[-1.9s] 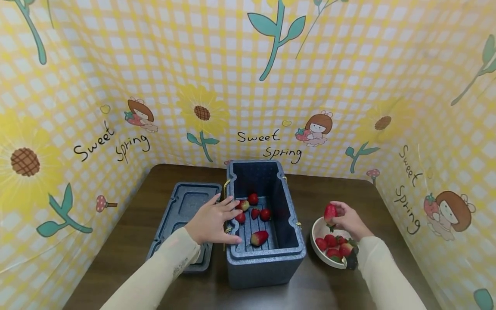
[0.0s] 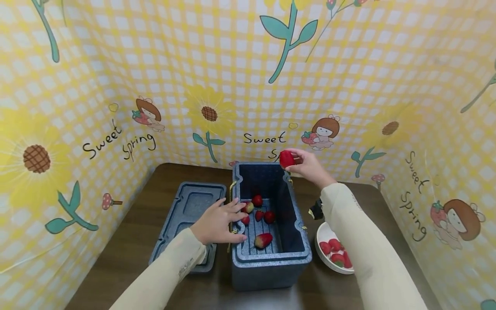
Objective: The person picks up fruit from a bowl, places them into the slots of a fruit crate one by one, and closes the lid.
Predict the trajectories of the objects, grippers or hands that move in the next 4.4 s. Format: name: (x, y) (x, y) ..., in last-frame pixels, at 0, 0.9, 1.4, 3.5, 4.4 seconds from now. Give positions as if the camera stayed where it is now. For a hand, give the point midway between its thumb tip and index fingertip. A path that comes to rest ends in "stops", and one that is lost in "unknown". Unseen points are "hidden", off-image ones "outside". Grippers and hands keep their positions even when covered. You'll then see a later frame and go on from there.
large red strawberry: (287, 159) (262, 164) (261, 175) (246, 204) (246, 204)
right hand: (276, 159) (251, 165) (250, 176) (355, 207) (317, 245)

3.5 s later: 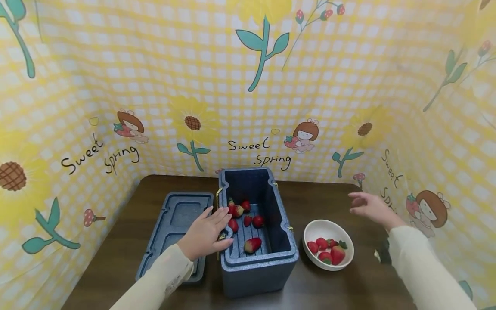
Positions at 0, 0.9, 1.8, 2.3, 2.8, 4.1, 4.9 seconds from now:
small red strawberry: (312, 247) (312, 247) (313, 244) (314, 226) (314, 200) (272, 170) (250, 169)
right hand: (337, 204) (304, 245) (300, 244) (303, 226) (301, 200) (260, 171) (240, 171)

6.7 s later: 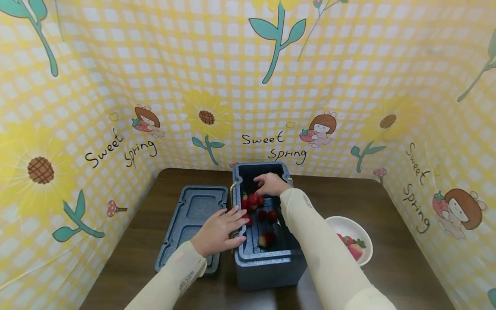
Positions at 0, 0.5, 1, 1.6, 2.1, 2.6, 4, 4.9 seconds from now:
large pointed strawberry: (355, 251) (355, 251) (355, 251) (355, 251) (355, 251) (343, 253) (329, 227) (316, 190)
right hand: (247, 187) (272, 169) (316, 195) (341, 233) (343, 246) (333, 253) (317, 229) (305, 192)

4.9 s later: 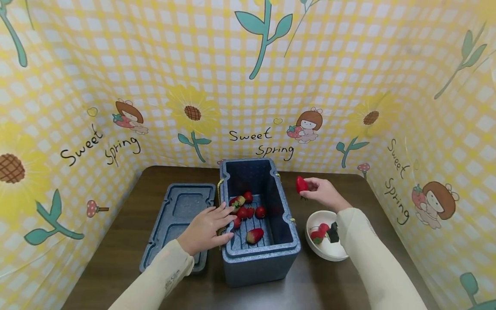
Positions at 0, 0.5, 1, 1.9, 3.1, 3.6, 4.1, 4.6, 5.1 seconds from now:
large pointed strawberry: (302, 185) (282, 169) (259, 160) (247, 165) (240, 194) stops
right hand: (292, 188) (272, 171) (250, 163) (238, 168) (237, 179) (277, 169) (310, 213) (310, 233) (308, 238)

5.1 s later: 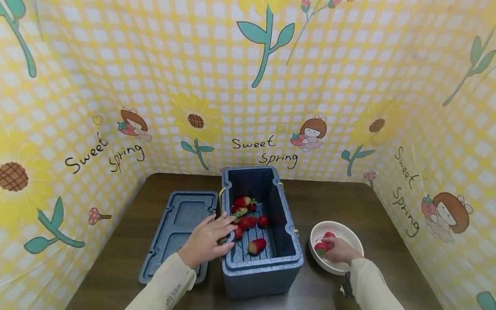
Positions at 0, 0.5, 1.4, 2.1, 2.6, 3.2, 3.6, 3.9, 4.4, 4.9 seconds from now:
strawberry with green leaves: (321, 249) (320, 244) (322, 225) (317, 205) (303, 191) (275, 176) (265, 174) (252, 177) (241, 170) (239, 182)
right hand: (313, 249) (306, 247) (309, 226) (305, 206) (291, 193) (265, 178) (253, 178) (241, 178) (229, 171) (229, 184)

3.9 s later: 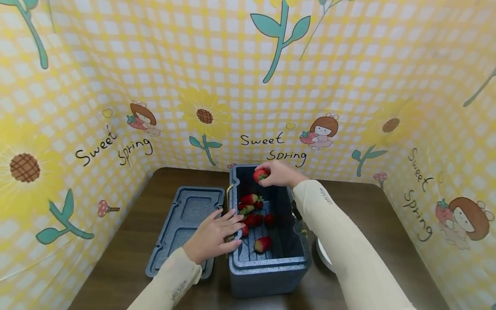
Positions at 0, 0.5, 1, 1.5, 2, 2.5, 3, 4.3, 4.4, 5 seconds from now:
strawberry with green leaves: (261, 175) (250, 168) (248, 180) (248, 187) (247, 194) (251, 219) stops
small round red fruit: (338, 239) (338, 239) (338, 239) (338, 239) (338, 239) (338, 239) (338, 239) (331, 242) (330, 243) (325, 241)
right hand: (249, 176) (238, 169) (236, 181) (239, 189) (240, 191) (266, 173) (318, 195) (323, 242) (321, 243) (312, 242)

